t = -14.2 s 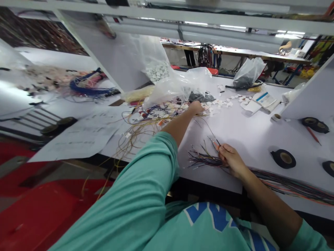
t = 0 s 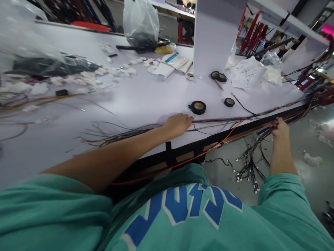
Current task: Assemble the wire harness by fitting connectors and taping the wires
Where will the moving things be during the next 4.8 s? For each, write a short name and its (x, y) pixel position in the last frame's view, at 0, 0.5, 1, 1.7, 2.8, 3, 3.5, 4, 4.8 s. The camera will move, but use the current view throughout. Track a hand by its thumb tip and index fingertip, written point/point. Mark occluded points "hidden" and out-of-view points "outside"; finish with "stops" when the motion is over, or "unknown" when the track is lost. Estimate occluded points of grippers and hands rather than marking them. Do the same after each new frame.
long multicolored wire bundle: (214, 121) (205, 122) (207, 121) (204, 112) (179, 124) (180, 126) (169, 130) (170, 119) (178, 117)
thin black wire: hidden hidden hidden hidden (130, 144) (133, 141) (119, 148) (183, 91) (231, 102)
left hand: (191, 123)/(190, 122) (172, 129)/(172, 120) (172, 124)/(175, 123) (168, 114)/(169, 116) (117, 132)/(115, 125) (111, 132)/(117, 135) (107, 131)/(104, 136) (132, 118)/(136, 120) (113, 114)/(115, 116)
right hand: (268, 114)/(259, 118) (255, 120)/(248, 124) (254, 131)/(250, 126) (305, 104)/(291, 119) (135, 123)/(141, 127) (132, 120)/(137, 124) (122, 129)/(130, 131) (161, 53)/(164, 62) (214, 112)/(215, 121)

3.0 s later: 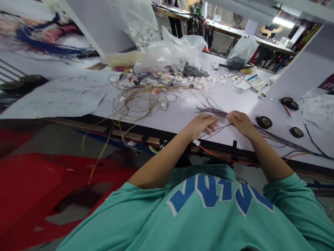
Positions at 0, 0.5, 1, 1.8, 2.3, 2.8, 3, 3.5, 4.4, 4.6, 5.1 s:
long multicolored wire bundle: (271, 137) (274, 136) (267, 129) (273, 131) (266, 130) (258, 130) stops
orange and black wire strand: (230, 160) (230, 160) (230, 160) (230, 160) (230, 160) (221, 157) (221, 152) (212, 140) stops
thin black wire: (219, 130) (214, 130) (276, 111) (331, 138) (248, 127) (203, 131) (203, 131) (209, 136) (207, 137) stops
left hand: (218, 120)/(219, 122) (218, 119)/(215, 121) (232, 116)/(230, 118) (221, 109)/(222, 111) (212, 111)/(213, 111) (195, 146)/(199, 142) (196, 143)/(198, 141) (201, 141)/(197, 138) (203, 141)/(198, 138) stops
right hand: (227, 116)/(226, 120) (222, 120)/(223, 123) (278, 84)/(275, 89) (306, 139)/(297, 146) (254, 133)/(247, 134) (203, 133)/(197, 133) (204, 132)/(201, 134) (214, 137)/(214, 141) (212, 135)/(212, 142) stops

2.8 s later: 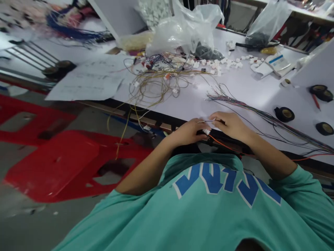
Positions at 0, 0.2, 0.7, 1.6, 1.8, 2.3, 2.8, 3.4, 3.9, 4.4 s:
small white plastic connector: (206, 131) (205, 129) (207, 127) (208, 127) (208, 127) (209, 127) (210, 129) (212, 130) stops
orange and black wire strand: (230, 148) (230, 143) (222, 130) (221, 129) (220, 129) (220, 130) (220, 133) stops
thin black wire: (214, 121) (215, 120) (221, 127) (219, 127) (218, 127) (218, 127) hidden hidden hidden hidden
left hand: (206, 135)/(210, 131) (206, 133)/(209, 131) (212, 131)/(208, 127) (214, 131)/(209, 127) (215, 131)/(209, 128) (215, 132)/(210, 128) (216, 134)/(212, 131) (219, 135)/(214, 132) (220, 135)/(216, 133) (220, 135)/(217, 132)
right hand: (214, 122)/(207, 122) (216, 121)/(212, 124) (226, 128)/(225, 131) (224, 126)/(223, 132) (223, 126)/(223, 132) (222, 128)/(223, 133) (222, 132)/(221, 135) (224, 133)/(224, 136) (223, 132)/(223, 135) (222, 132)/(220, 135)

